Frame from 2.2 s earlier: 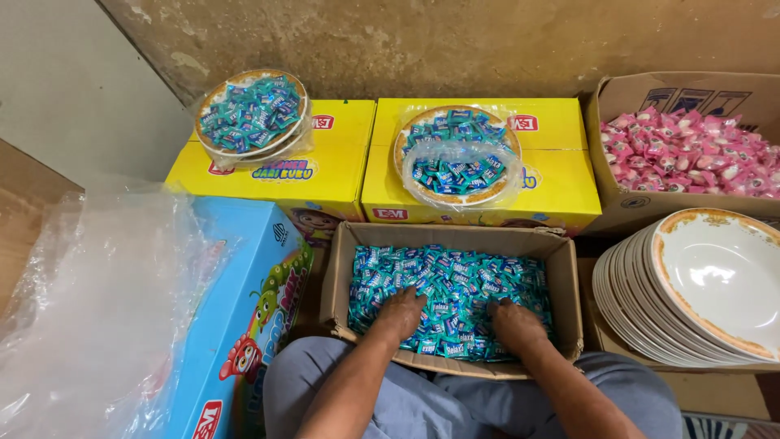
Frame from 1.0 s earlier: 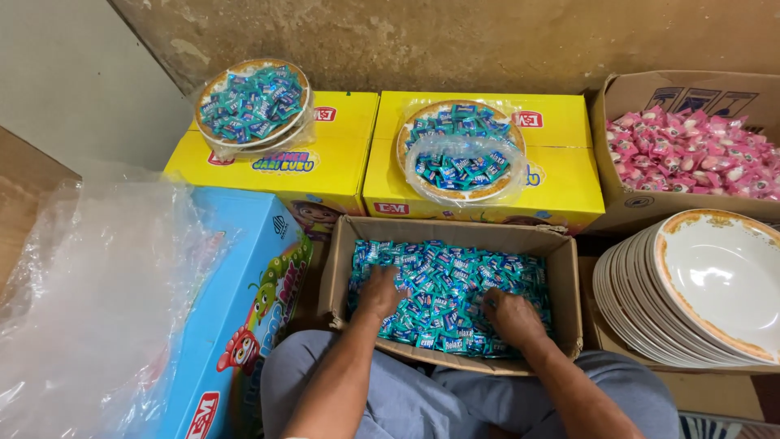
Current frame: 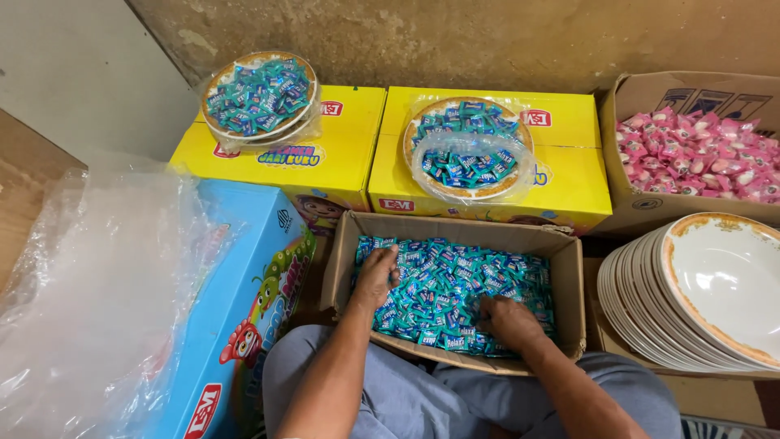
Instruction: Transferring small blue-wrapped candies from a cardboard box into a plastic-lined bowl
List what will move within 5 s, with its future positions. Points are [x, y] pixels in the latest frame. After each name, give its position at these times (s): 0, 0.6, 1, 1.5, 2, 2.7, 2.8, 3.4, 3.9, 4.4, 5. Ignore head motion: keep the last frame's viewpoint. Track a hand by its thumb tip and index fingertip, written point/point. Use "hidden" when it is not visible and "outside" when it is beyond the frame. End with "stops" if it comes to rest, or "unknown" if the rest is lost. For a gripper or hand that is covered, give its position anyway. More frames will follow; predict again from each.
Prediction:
handful of blue-wrapped candies: hidden [504, 285] [519, 280] [507, 279] [514, 234] hidden hidden hidden hidden hidden hidden
handful of blue-wrapped candies: hidden hidden [407, 273] [426, 260] [437, 213] hidden hidden hidden hidden hidden hidden
left hand: [396, 246]/[392, 256] [410, 312]/[413, 313] [405, 259]/[408, 261] [426, 259]/[428, 239] [429, 178]/[442, 187] [416, 161]/[444, 159] [426, 207]/[447, 225] [424, 306]/[428, 304] [381, 245]/[379, 249] [396, 281]/[402, 263] [398, 295]/[408, 296]
right hand: [482, 325]/[483, 318] [510, 278]/[508, 278] [580, 263]/[515, 259] [515, 271]/[504, 256] [550, 210]/[516, 213] [556, 192]/[511, 197] [534, 237]/[502, 249] [489, 300]/[486, 298] [504, 315]/[491, 299] [488, 302]/[484, 302] [521, 275]/[514, 268]

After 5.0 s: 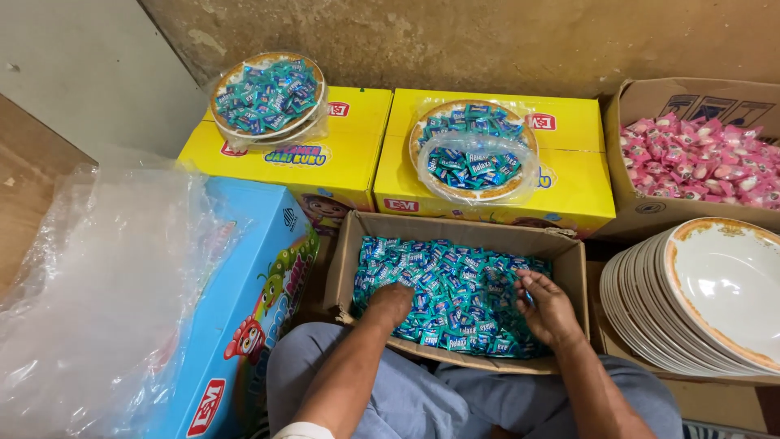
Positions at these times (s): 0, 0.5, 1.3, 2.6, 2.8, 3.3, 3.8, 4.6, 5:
handful of blue-wrapped candies: [528, 294] [536, 299] hidden [543, 295] [539, 291] [535, 293] [524, 293] [512, 284] hidden
left hand: [402, 297]/[411, 298] [398, 307]/[408, 300] [409, 274]/[417, 258] [417, 307]/[422, 306] [429, 294]/[419, 295] [427, 270]/[412, 261] [395, 236]/[416, 239] [408, 243]/[417, 237] [448, 115]/[440, 121]
right hand: [525, 278]/[518, 271] [534, 272]/[524, 273] [504, 293]/[500, 286] [545, 280]/[535, 264] [538, 274]/[534, 263] [538, 270]/[533, 272] [540, 271]/[520, 271] [518, 255]/[505, 259] [544, 118]/[506, 141]

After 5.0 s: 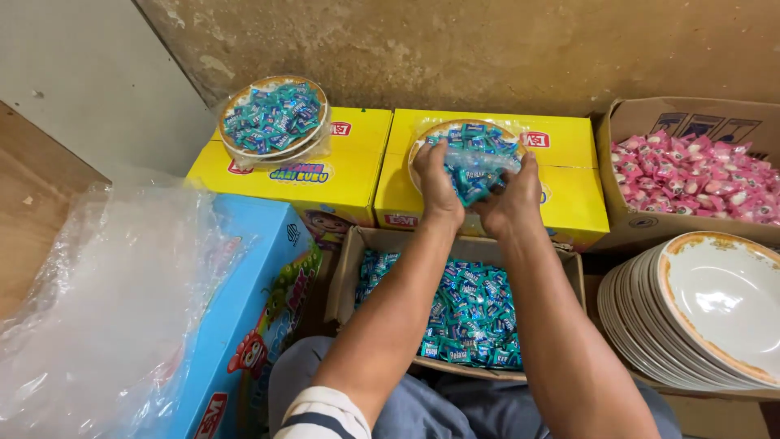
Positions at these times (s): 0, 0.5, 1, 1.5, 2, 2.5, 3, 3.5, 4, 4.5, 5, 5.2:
handful of blue-wrapped candies: hidden hidden hidden hidden hidden hidden hidden hidden [496, 301] [496, 297] [504, 297] [513, 300]
left hand: [442, 137]/[435, 142] [423, 220]/[437, 232] [431, 319]/[432, 324] [386, 267]/[392, 261] [431, 329]/[443, 311] [437, 319]/[440, 321] [403, 268]/[410, 258] [407, 285]/[418, 281] [422, 301]/[425, 299] [402, 259]/[412, 272] [417, 333]/[426, 322] [418, 320]/[429, 311]
right hand: [532, 141]/[498, 161] [512, 240]/[489, 255] [487, 311]/[484, 311] [473, 340]/[453, 317] [477, 319]/[475, 313] [498, 307]/[491, 301] [473, 336]/[472, 333] [470, 323]/[483, 325] [491, 301]/[492, 289] [501, 296]/[500, 282] [510, 293]/[512, 284] [511, 292]/[515, 285]

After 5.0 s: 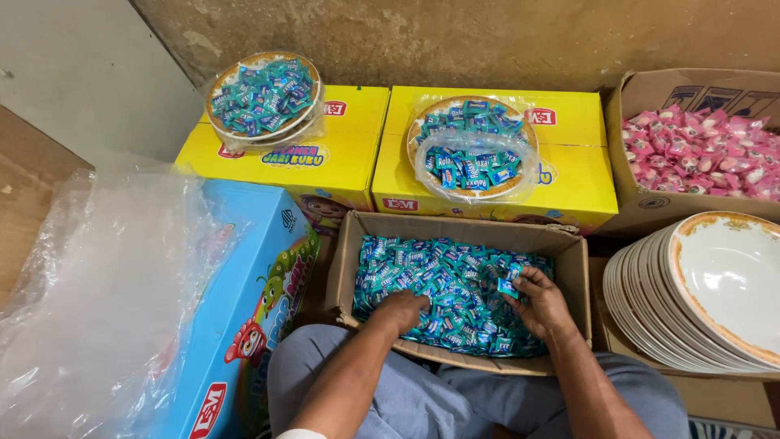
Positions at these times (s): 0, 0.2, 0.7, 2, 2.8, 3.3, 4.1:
handful of blue-wrapped candies: [509, 284] [518, 287] [521, 287] [497, 256] hidden hidden hidden
left hand: [419, 320]/[428, 309] [421, 308]/[431, 298] [414, 322]/[413, 310] [410, 187]/[431, 196] [416, 121]/[435, 124] [418, 204]/[432, 225] [424, 273]/[427, 272]
right hand: [515, 279]/[517, 271] [517, 278]/[520, 271] [534, 271]/[528, 272] [517, 224]/[490, 230] [451, 181]/[448, 179] [473, 237]/[472, 248] [488, 313]/[462, 292]

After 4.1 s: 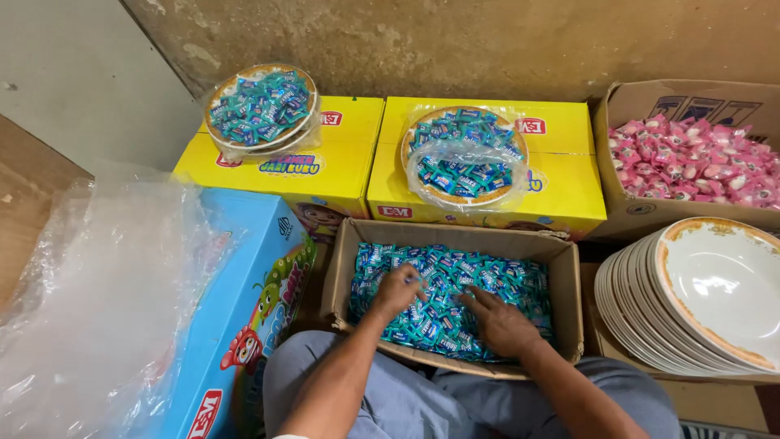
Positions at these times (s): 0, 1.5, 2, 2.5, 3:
left hand: [420, 280]/[423, 280] [372, 247]/[372, 245] [396, 256]/[400, 260] [417, 321]/[418, 325] [404, 326]/[410, 323]
right hand: [483, 321]/[457, 299] [489, 324]/[484, 327] [484, 329]/[480, 326] [487, 294]/[495, 306] [519, 275]/[507, 290]

